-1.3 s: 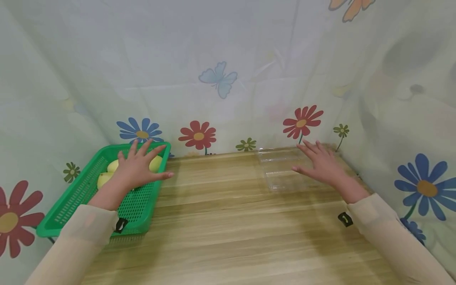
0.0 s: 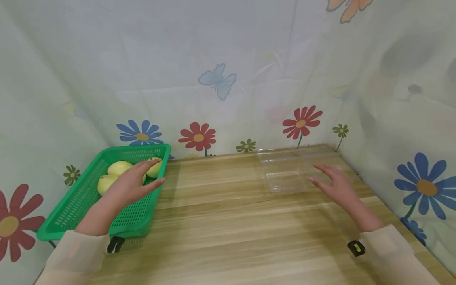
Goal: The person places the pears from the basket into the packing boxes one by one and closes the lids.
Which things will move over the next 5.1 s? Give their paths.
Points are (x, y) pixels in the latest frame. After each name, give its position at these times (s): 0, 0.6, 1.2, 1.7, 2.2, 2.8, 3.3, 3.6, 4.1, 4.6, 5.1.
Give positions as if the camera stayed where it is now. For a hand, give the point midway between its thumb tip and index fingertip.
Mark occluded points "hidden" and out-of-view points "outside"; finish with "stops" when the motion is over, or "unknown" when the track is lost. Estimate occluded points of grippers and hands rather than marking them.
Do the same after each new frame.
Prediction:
clear plastic clamshell box: (283, 170) (283, 170) (283, 170) (283, 170) (283, 170) (283, 169) (279, 169) (278, 170) (276, 172) (272, 175) (263, 178)
left hand: (161, 170) (158, 175) (157, 177) (160, 176) (159, 177) (160, 178) (161, 179) (161, 179) (162, 179) stops
right hand: (306, 171) (312, 177) (310, 185) (307, 181) (306, 178) (307, 179) (305, 180) (302, 181) (299, 184) (295, 188) (287, 191)

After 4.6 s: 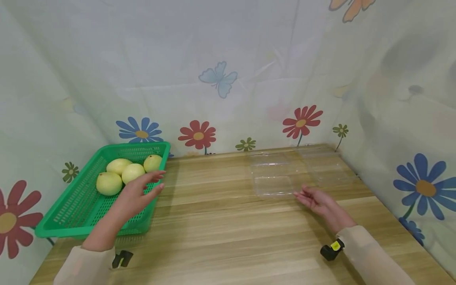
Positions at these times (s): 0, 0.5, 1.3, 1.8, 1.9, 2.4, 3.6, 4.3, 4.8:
clear plastic clamshell box: (272, 174) (264, 177) (252, 180) (246, 181) (245, 181) (239, 183) (230, 185) stops
left hand: (163, 178) (165, 178) (166, 179) (165, 180) (165, 180) (165, 179) (164, 180) (163, 180) (156, 171)
right hand: (295, 187) (287, 190) (273, 193) (266, 195) (264, 194) (258, 196) (249, 199) (245, 199) (245, 200)

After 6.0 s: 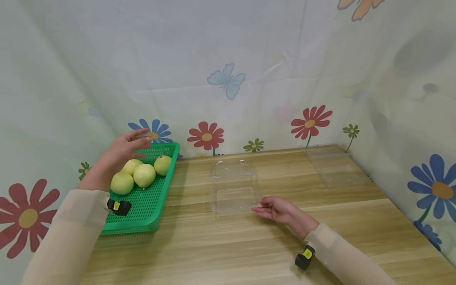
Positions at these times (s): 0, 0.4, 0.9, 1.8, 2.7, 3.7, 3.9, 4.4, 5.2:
yellow pear: (163, 165) (163, 165) (163, 165) (163, 165) (163, 164) (163, 164) (164, 164) (162, 157) (159, 151)
left hand: (148, 133) (148, 133) (149, 136) (158, 150) (162, 159) (163, 161) (163, 161) (162, 154) (158, 146)

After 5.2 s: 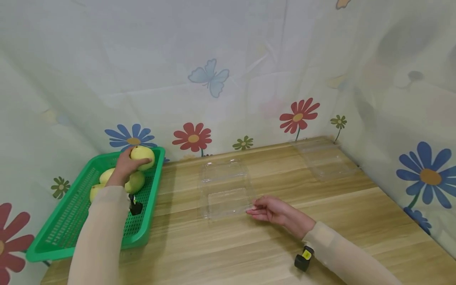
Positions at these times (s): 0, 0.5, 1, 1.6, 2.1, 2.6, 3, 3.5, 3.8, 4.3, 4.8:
yellow pear: (142, 158) (138, 156) (137, 151) (135, 149) (138, 147) (144, 146) (151, 144) (163, 141) (169, 141) (186, 145) (209, 155)
left hand: (142, 152) (137, 149) (134, 144) (132, 141) (134, 140) (142, 139) (149, 137) (159, 133) (165, 133) (182, 137) (206, 148)

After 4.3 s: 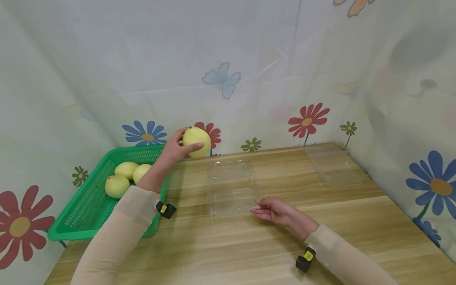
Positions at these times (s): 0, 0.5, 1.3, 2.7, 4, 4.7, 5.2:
yellow pear: (196, 142) (217, 153) (232, 166) (241, 187) (244, 195) stops
left hand: (193, 135) (215, 147) (228, 159) (239, 180) (244, 188) (244, 188) (239, 184)

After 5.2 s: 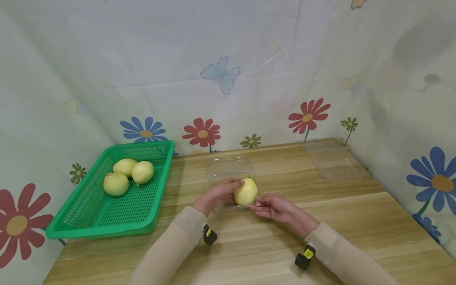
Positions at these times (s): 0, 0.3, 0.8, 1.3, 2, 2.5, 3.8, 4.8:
left hand: (239, 181) (237, 181) (233, 178) (228, 170) (211, 156) (196, 150) (151, 129) (145, 141)

